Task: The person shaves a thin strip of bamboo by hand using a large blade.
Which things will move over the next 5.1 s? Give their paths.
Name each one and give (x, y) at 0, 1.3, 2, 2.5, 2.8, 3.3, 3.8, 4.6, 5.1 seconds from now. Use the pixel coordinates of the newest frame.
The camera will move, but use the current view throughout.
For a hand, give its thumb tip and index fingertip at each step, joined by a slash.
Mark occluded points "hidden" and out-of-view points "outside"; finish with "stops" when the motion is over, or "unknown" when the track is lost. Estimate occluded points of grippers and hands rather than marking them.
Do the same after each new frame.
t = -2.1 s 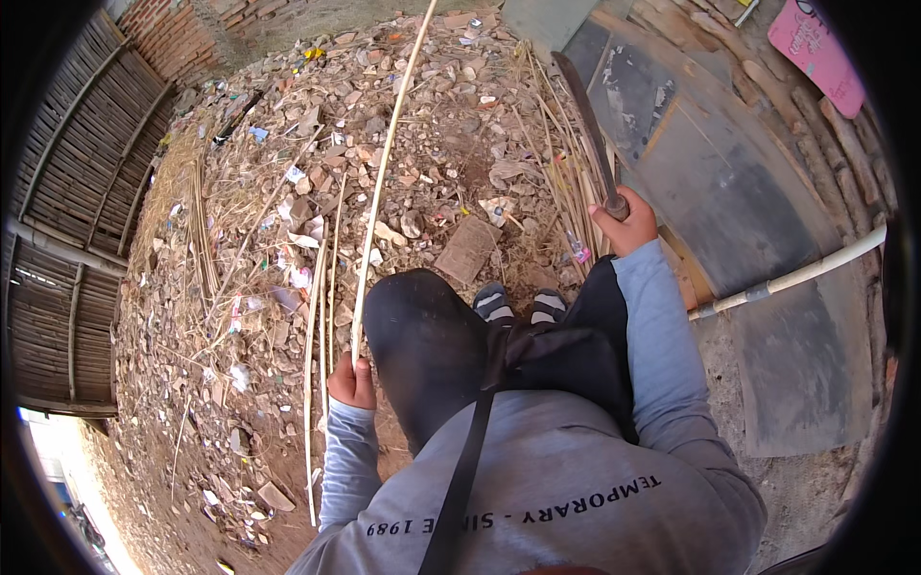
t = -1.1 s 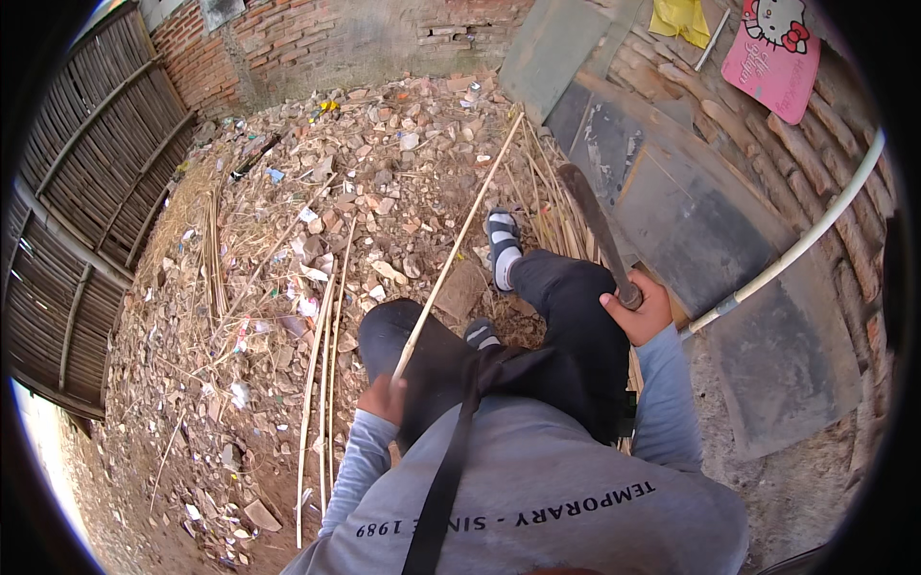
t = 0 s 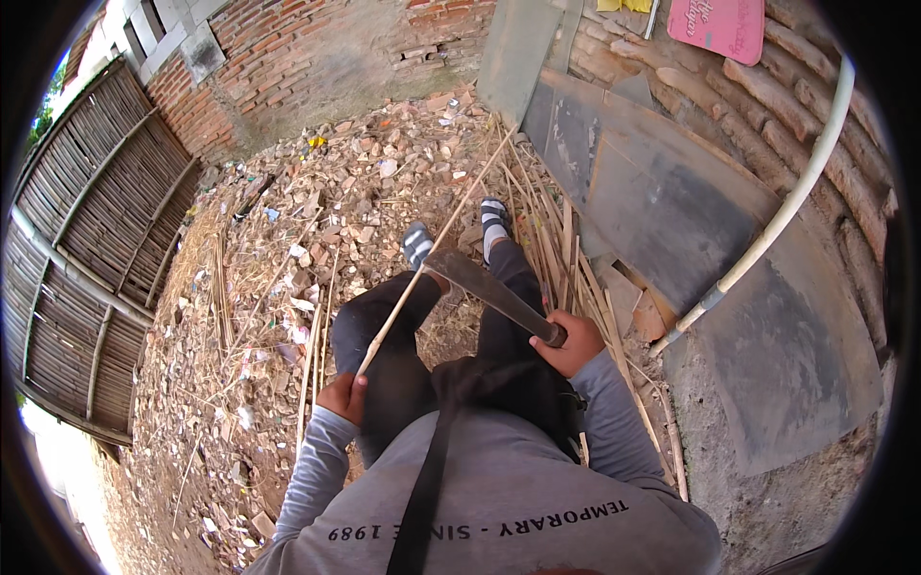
thin bamboo strip: (429, 256) (427, 292) (424, 304) (425, 317) (426, 317) (444, 296) (443, 303) (423, 323) (420, 333)
machete: (494, 295) (410, 317) (451, 292) (426, 330) (440, 302) (448, 312) (441, 323) (430, 309) (452, 297)
left hand: (363, 377)/(354, 389) (380, 383)/(373, 393) (373, 390)/(368, 403) (377, 398)/(368, 410) (380, 399)/(368, 410) (377, 403)/(371, 406) (384, 382)/(373, 393) (375, 398)/(365, 409) (358, 410)/(344, 417)
right hand: (534, 341)/(550, 329) (467, 321)/(471, 308) (493, 325)/(501, 314) (478, 340)/(484, 332) (483, 333)/(494, 326) (494, 344)/(506, 331) (499, 335)/(508, 327) (477, 327)/(484, 318) (495, 324)/(501, 309)

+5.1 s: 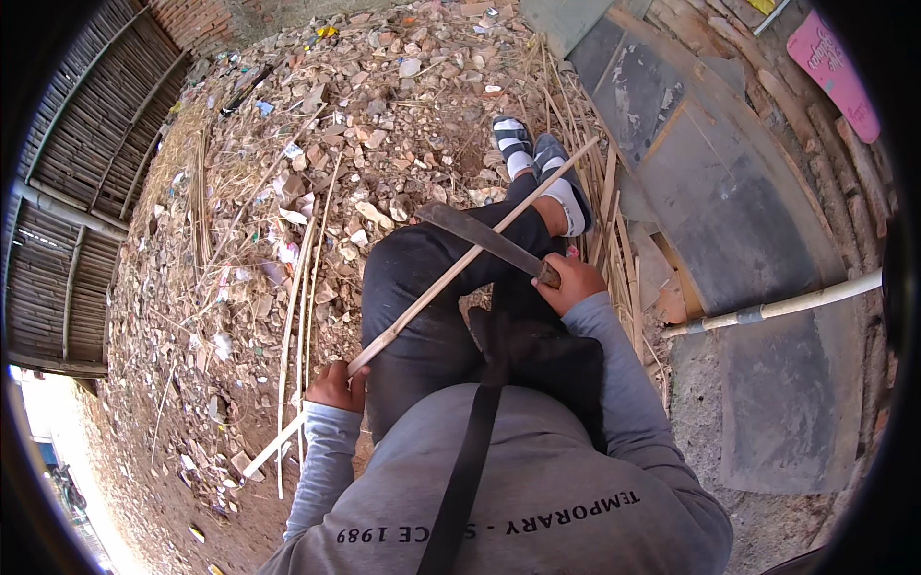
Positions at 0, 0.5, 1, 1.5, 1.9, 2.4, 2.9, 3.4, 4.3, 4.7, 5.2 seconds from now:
thin bamboo strip: (445, 279) (456, 258) (456, 274) stops
machete: (491, 241) (478, 228) (473, 233) (453, 250) (471, 227) (463, 243) (455, 246) (471, 241) (471, 231) (465, 243) (464, 246)
left hand: (364, 369)/(346, 375) (380, 348)/(363, 356) (374, 356)/(361, 369) (372, 356)/(359, 368) (374, 353)/(358, 364) (368, 351)/(354, 363) (370, 350)/(357, 364) stops
right hand: (538, 284)/(547, 268) (530, 274)/(543, 266) (523, 278)/(534, 271) (516, 279)/(523, 271) (520, 273)/(528, 264) (515, 285)/(521, 274) (514, 284)/(521, 275) (518, 286)/(527, 278) (513, 285)/(523, 276) (507, 292)/(518, 282) (507, 294)/(516, 284)

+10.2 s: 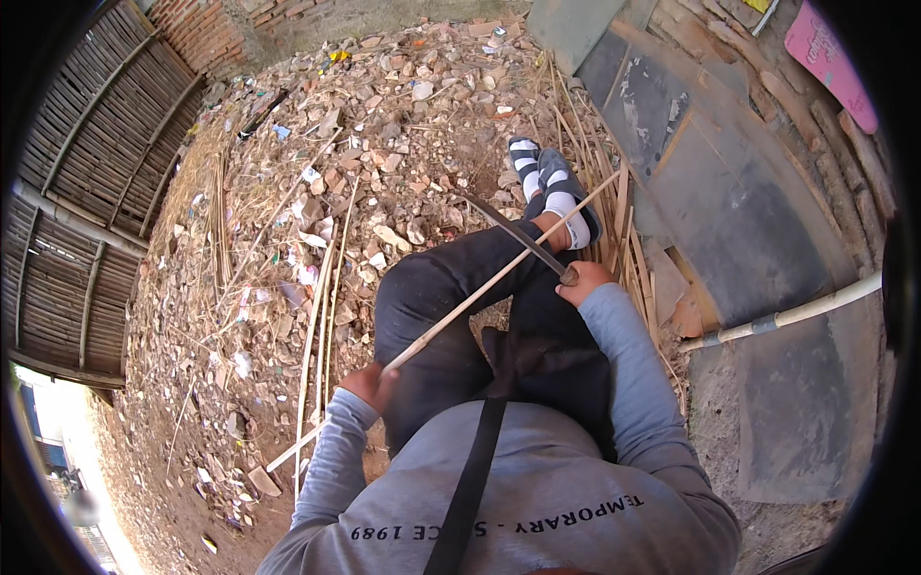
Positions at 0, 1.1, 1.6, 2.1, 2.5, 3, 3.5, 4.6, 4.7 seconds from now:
machete: (524, 237) (508, 252) (520, 246) (509, 256) (517, 250) stops
right hand: (555, 290)/(568, 282) (549, 300)/(561, 292) (552, 299)/(563, 291) (547, 305)/(557, 297) (554, 301)/(565, 293) (551, 302)/(563, 294) (549, 303)/(560, 296) (547, 308)/(562, 303) (547, 308)/(562, 304)

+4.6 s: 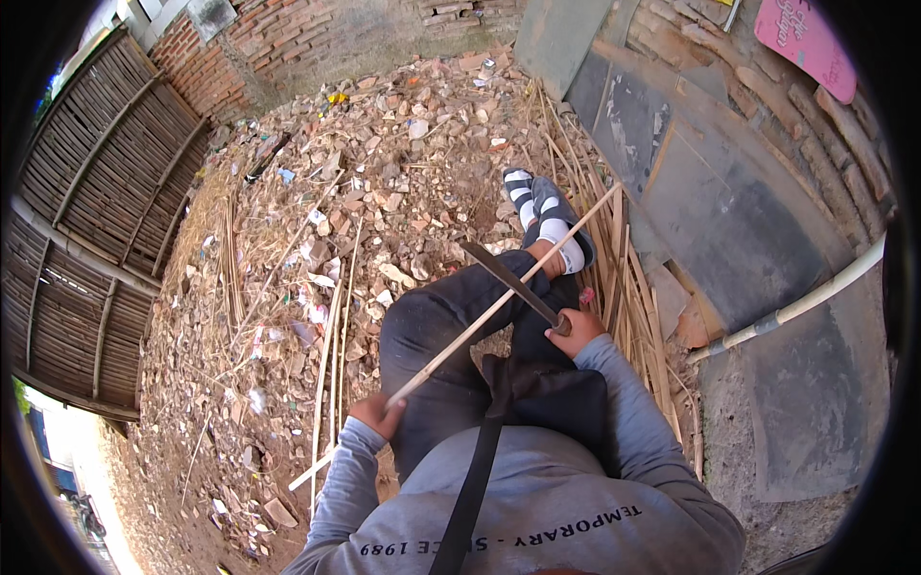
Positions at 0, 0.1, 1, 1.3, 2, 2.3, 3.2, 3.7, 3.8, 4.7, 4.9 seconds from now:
thin bamboo strip: (469, 331) (469, 330) (469, 328) (468, 342) (481, 334) (483, 332) (471, 343) (466, 321) (456, 316) (448, 298) (478, 308)
machete: (517, 285) (517, 285) (506, 302) (523, 307) (488, 323) (521, 297) (512, 329) (542, 314) (542, 313) (563, 306) (575, 312)
right hand: (547, 333)/(563, 328) (548, 334)/(563, 328) (550, 345)/(563, 333) (571, 346)/(582, 337) (559, 347)/(565, 331) (594, 333)/(601, 315) (593, 354)/(599, 340) (600, 352)/(612, 339) (599, 352)/(612, 338) (603, 355)/(617, 344) (603, 358)/(616, 348)

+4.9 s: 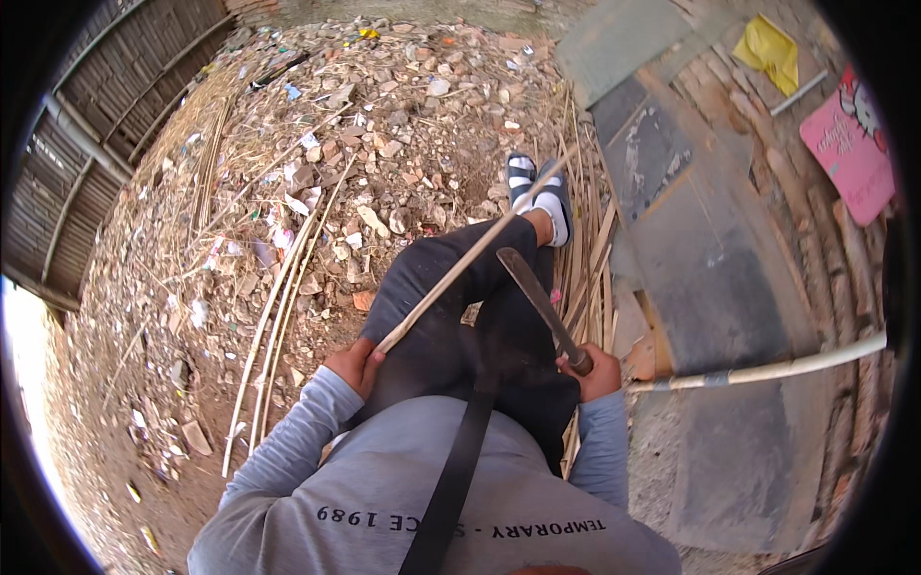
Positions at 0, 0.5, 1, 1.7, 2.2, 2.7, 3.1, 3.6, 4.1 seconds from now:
thin bamboo strip: (452, 276) (465, 296) (456, 290) (445, 294) (451, 286) (453, 283) (469, 290) (480, 298) (460, 301)
machete: (544, 308) (510, 291) (487, 284) (486, 284) (489, 284) (492, 282) (490, 278) (508, 271) (470, 290)
left hand: (378, 351)/(370, 350) (403, 344)/(384, 343) (389, 339)/(371, 338) (392, 340)/(373, 341) (393, 334)/(377, 337) (395, 335)/(379, 336) (400, 341)/(381, 341) (412, 342)/(392, 340) (408, 341)/(390, 340)
right hand: (560, 359)/(573, 353) (520, 346)/(536, 340) (507, 341)/(523, 335) (507, 339)/(523, 334) (510, 340)/(523, 333) (509, 339)/(525, 335) (519, 332)/(536, 325) (527, 330)/(544, 325) (500, 340)/(518, 335)

